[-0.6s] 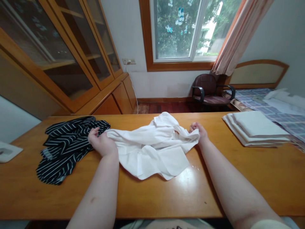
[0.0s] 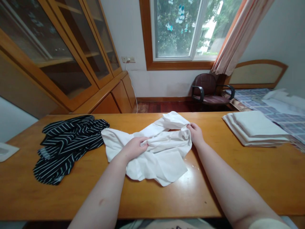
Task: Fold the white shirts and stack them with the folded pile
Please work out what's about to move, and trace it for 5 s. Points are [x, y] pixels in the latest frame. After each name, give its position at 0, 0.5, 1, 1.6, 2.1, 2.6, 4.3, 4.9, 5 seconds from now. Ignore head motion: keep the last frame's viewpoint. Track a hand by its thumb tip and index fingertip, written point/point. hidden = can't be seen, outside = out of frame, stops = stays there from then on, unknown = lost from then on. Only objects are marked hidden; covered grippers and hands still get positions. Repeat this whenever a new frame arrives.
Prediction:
white button-up shirt: [152, 151] [153, 154] [151, 159] [152, 159] [151, 158] [150, 154] [155, 149] [155, 152] [155, 152]
left hand: [147, 145]/[152, 142] [150, 143]/[150, 131] [158, 148]/[160, 137] [154, 144]/[155, 133] [147, 137]/[147, 136] [134, 133]/[135, 133] [119, 131]/[119, 124] [134, 136]/[135, 136] [129, 132]/[131, 134]
right hand: [187, 125]/[186, 127] [177, 135]/[174, 130] [165, 152]/[157, 147] [167, 149]/[165, 151] [173, 136]/[171, 133] [181, 128]/[178, 130] [206, 124]/[205, 120] [179, 131]/[180, 132] [181, 129]/[183, 131]

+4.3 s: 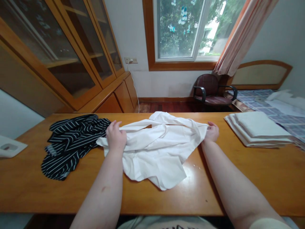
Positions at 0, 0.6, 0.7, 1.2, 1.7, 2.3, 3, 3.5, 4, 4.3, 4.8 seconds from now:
white button-up shirt: [156, 148] [156, 151] [157, 151] [153, 150] [154, 150] [153, 145] [155, 147] [158, 145] [160, 143] [159, 141] [159, 138]
left hand: [122, 130]/[122, 123] [136, 134]/[137, 135] [132, 131]/[133, 132] [107, 133]/[103, 132] [146, 142]/[143, 132] unknown
right hand: [208, 124]/[207, 121] [180, 131]/[181, 132] [183, 128]/[184, 131] [188, 124]/[192, 131] [194, 124]/[195, 129] [186, 129]/[189, 129] [173, 142]/[178, 136] [177, 141]/[183, 128] [181, 134]/[184, 125] [172, 144]/[174, 141] [173, 145]/[173, 132]

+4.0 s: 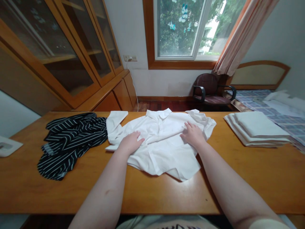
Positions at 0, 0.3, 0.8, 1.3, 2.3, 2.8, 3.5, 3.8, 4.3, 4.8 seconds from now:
white button-up shirt: [160, 142] [159, 140] [159, 137] [161, 141] [161, 137] [161, 136] [162, 141] [161, 143] stops
left hand: [144, 139]/[141, 134] [143, 137]/[141, 130] [138, 132]/[134, 130] [131, 132]/[126, 128] [146, 139]/[144, 133] [148, 142]/[147, 132] [150, 145]/[149, 156] [148, 147]/[150, 147] [153, 148]/[150, 133] [152, 151]/[150, 134]
right hand: [181, 134]/[184, 125] [172, 143]/[174, 140] [173, 144]/[173, 131] [183, 154]/[176, 134] [179, 136]/[183, 134] [180, 135]/[184, 126] [179, 136]/[177, 134] [179, 136]/[177, 133] [181, 134]/[184, 126] unknown

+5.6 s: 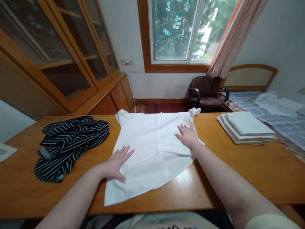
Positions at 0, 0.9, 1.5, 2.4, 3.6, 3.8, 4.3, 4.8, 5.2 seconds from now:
white button-up shirt: [156, 149] [157, 152] [158, 154] [159, 158] [162, 162] stops
left hand: [124, 182]/[133, 151] [167, 142]/[167, 132] unknown

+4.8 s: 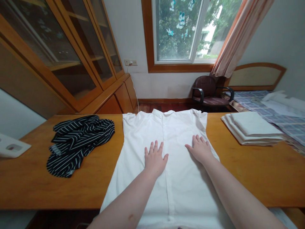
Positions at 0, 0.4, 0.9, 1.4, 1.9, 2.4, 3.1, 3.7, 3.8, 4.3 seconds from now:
left hand: [167, 154]/[162, 142] [166, 156]/[161, 144] [164, 146]/[158, 142] [161, 141]/[158, 132] [156, 140]/[149, 132] [156, 140]/[150, 132] [153, 124]/[147, 119] unknown
right hand: [187, 144]/[194, 136] [173, 143]/[175, 132] [182, 138]/[190, 131] [182, 142]/[191, 134] [168, 140]/[173, 130] [185, 128]/[190, 123] [185, 129]/[190, 123] [170, 129]/[172, 120] [168, 127]/[173, 118] [188, 121]/[195, 117]

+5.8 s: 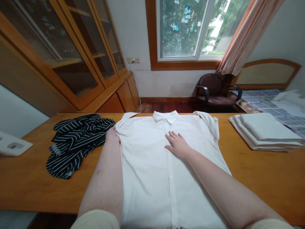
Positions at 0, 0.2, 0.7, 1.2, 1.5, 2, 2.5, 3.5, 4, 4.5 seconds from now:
left hand: [118, 121]/[123, 121] [114, 120]/[123, 120] [134, 126]/[132, 120] [145, 125]/[145, 127] [148, 128]/[146, 117] [162, 150]/[169, 146] [146, 132]/[143, 128] [143, 129]/[144, 128] [131, 123]/[127, 118] [150, 131]/[147, 124]

